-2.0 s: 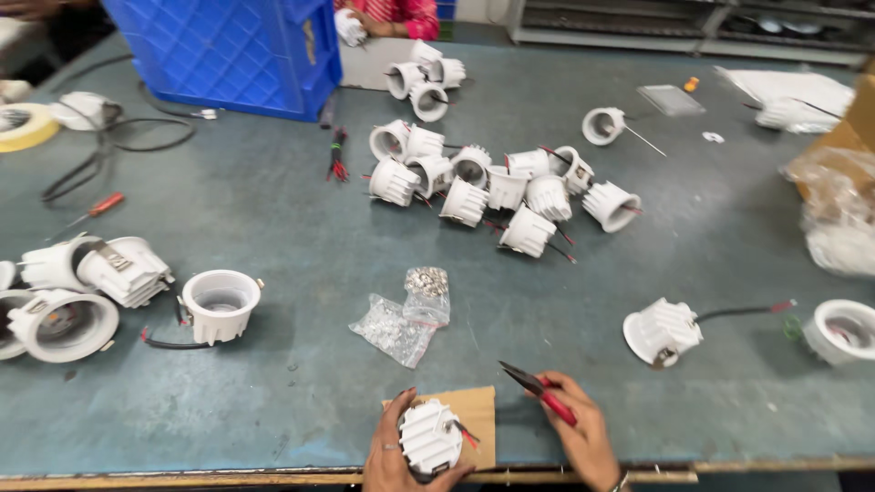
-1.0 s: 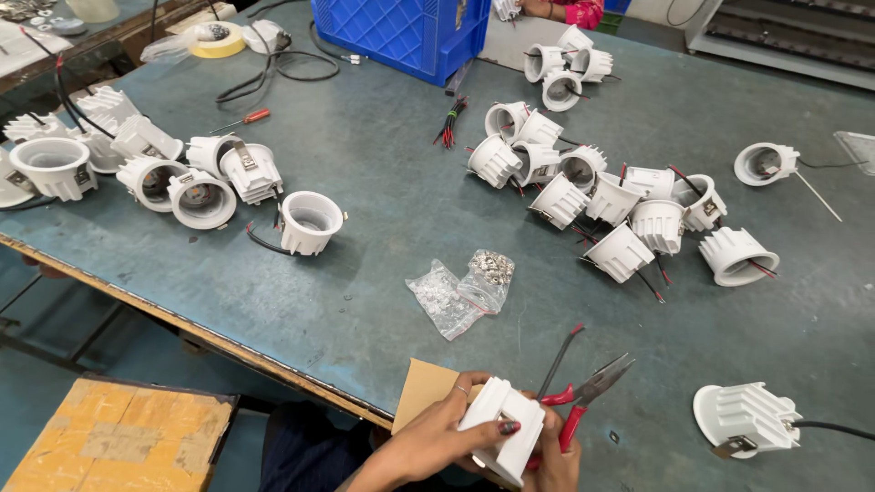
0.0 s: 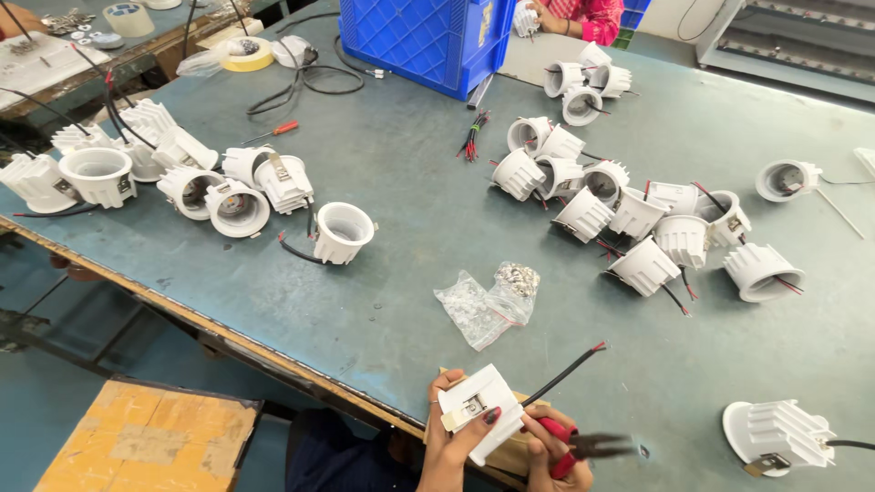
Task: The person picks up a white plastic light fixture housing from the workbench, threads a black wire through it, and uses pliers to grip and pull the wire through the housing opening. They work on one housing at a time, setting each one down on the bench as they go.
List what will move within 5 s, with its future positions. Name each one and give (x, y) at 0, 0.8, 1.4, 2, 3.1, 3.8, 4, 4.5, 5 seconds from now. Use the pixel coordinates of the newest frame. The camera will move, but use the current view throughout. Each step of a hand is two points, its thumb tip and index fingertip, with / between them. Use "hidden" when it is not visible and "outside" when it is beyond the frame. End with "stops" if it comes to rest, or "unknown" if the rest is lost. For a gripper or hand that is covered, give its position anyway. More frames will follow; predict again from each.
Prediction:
white light fixture housing with black wire: (480, 411) (350, 463) (366, 464) (375, 442) (373, 430) (369, 437) (366, 439) (358, 444) (347, 439)
red-handled needle-nose pliers: (574, 447) outside outside (481, 459) (482, 458) (473, 465) (468, 468) (466, 474) (459, 489)
left hand: (488, 415)/(463, 372) (335, 446)/(356, 413) (358, 442)/(375, 414) (374, 429)/(379, 394) (362, 417)/(379, 390) (358, 431)/(379, 392) (354, 446)/(372, 393) (346, 456)/(360, 394) (333, 457)/(346, 391)
right hand: (530, 432)/(527, 413) outside outside (538, 480)/(533, 449) (534, 474)/(539, 452) (524, 484)/(523, 452) (521, 487)/(523, 459) outside/(525, 466) outside/(520, 470)

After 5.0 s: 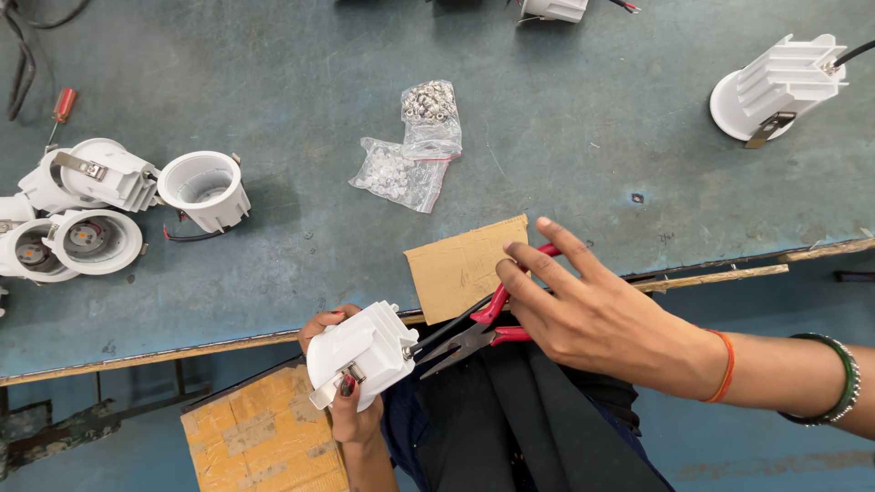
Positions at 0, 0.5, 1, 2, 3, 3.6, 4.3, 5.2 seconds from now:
white light fixture housing with black wire: (361, 355) (362, 364) (365, 366) (368, 374) (357, 370) (355, 374) (360, 376) (373, 383)
red-handled needle-nose pliers: (477, 335) (471, 325) (470, 333) (484, 341) (467, 332) (466, 334) (473, 343) (490, 354)
left hand: (354, 380)/(335, 317) (361, 391)/(329, 329) (365, 394)/(331, 331) (376, 400)/(342, 339) (358, 398)/(327, 340) (358, 403)/(323, 345) (358, 405)/(333, 345) (374, 413)/(340, 356)
right hand: (535, 312)/(524, 284) (533, 309)/(523, 271) (531, 311)/(525, 283) (514, 362)/(556, 323) (531, 325)/(515, 273) (524, 329)/(525, 280) (504, 356)/(522, 297) (523, 380)/(561, 325)

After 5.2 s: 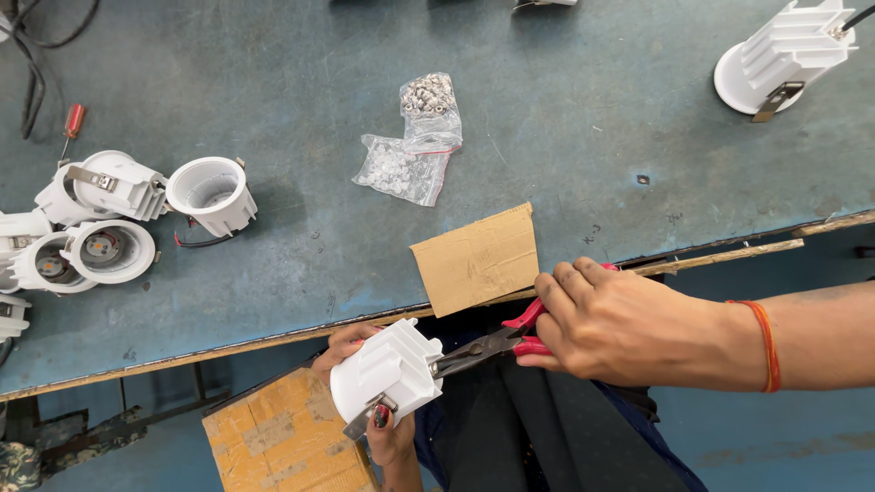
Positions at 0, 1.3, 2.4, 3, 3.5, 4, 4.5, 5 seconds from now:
white light fixture housing with black wire: (386, 374) (369, 391) (375, 403) (379, 402) (387, 405) (361, 370) (369, 370) (367, 379)
red-handled needle-nose pliers: (500, 340) (477, 336) (490, 353) (497, 354) (499, 348) (487, 314) (463, 322) (459, 332)
left hand: (388, 403)/(352, 350) (376, 419)/(324, 372) (382, 432)/(337, 377) (385, 432)/(339, 377) (404, 438)/(342, 391) (332, 403)/(331, 334) (349, 393)/(343, 330) (363, 403)/(332, 348)
right hand: (536, 365)/(571, 308) (541, 325)/(524, 264) (528, 365)/(558, 299) (540, 370)/(564, 311) (529, 369)/(583, 348) (577, 300)/(542, 249) (540, 308)/(487, 246) (544, 316)/(514, 258)

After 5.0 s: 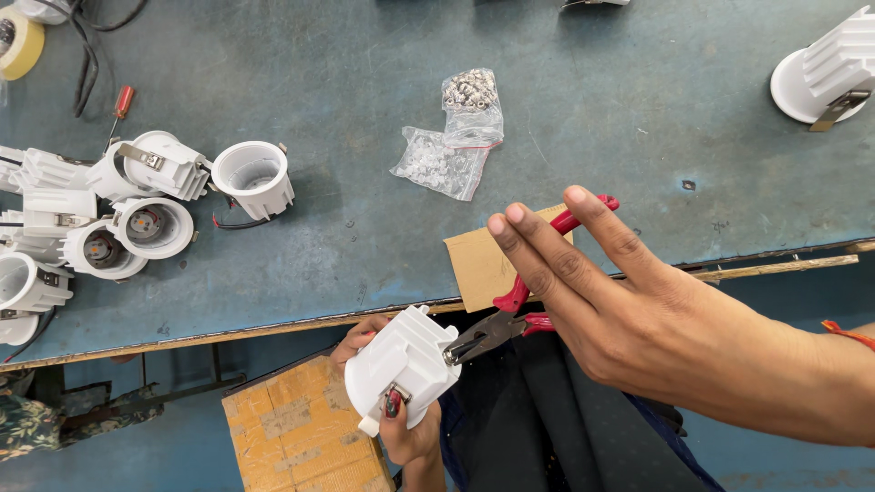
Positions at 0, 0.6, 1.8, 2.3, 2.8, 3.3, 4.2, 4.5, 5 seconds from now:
white light fixture housing with black wire: (401, 368) (402, 376) (403, 367) (418, 343) (430, 294) (461, 241) (454, 245) stops
red-handled needle-nose pliers: (500, 327) (499, 332) (519, 330) (578, 308) (571, 311) (564, 253) (555, 216) stops
left hand: (398, 391)/(366, 335) (405, 401)/(365, 350) (404, 397)/(369, 342) (372, 344)/(402, 307) (397, 301)/(406, 265) (453, 246)/(441, 214) (443, 251)/(437, 214) stops
right hand: (589, 315)/(560, 255) (601, 314)/(551, 254) (567, 350)/(597, 293) (640, 309)/(630, 248) (640, 312)/(613, 260) (626, 241)/(610, 210) (611, 206)/(614, 170) (607, 204)/(598, 166) (610, 203)/(605, 167)

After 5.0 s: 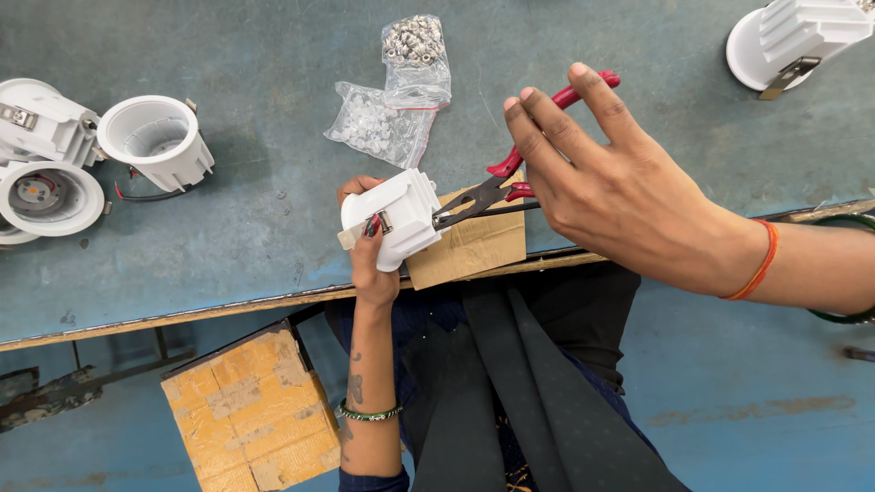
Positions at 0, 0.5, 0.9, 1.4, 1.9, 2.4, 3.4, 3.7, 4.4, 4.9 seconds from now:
white light fixture housing with black wire: (391, 219) (392, 221) (389, 221) (386, 224) (386, 232) (380, 240) stops
red-handled needle-nose pliers: (487, 193) (484, 197) (481, 197) (486, 203) (482, 204) (485, 210) (480, 217) stops
left hand: (375, 226)/(374, 183) (380, 232)/(373, 185) (376, 231)/(370, 186) (373, 239)/(362, 190) (379, 252)/(360, 198) (379, 265)/(351, 212) (370, 267)/(347, 213) stops
right hand: (549, 176)/(545, 135) (547, 176)/(530, 127) (551, 181)/(527, 121) (554, 203)/(548, 141) (555, 201)/(544, 142) (550, 209)/(536, 145) (517, 211)/(541, 175) (540, 202)/(535, 159) (542, 207)/(529, 166) (530, 212)/(543, 177)

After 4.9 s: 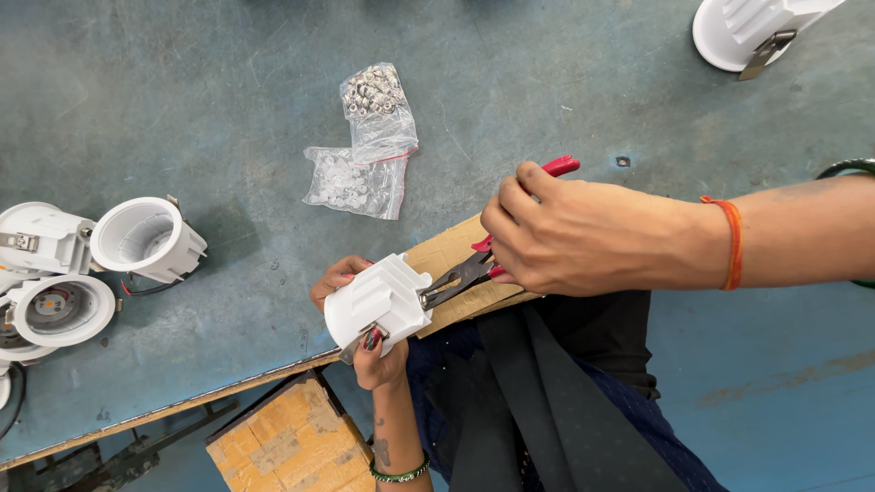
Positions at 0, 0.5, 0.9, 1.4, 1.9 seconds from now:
left hand: (377, 332)/(347, 281) (376, 334)/(348, 283) (375, 333)/(347, 284) (380, 330)/(350, 282) (351, 335)/(332, 278)
right hand: (524, 250)/(531, 212) (512, 276)/(528, 215) (515, 286)/(544, 247) (508, 295)/(550, 268) (499, 279)/(529, 251)

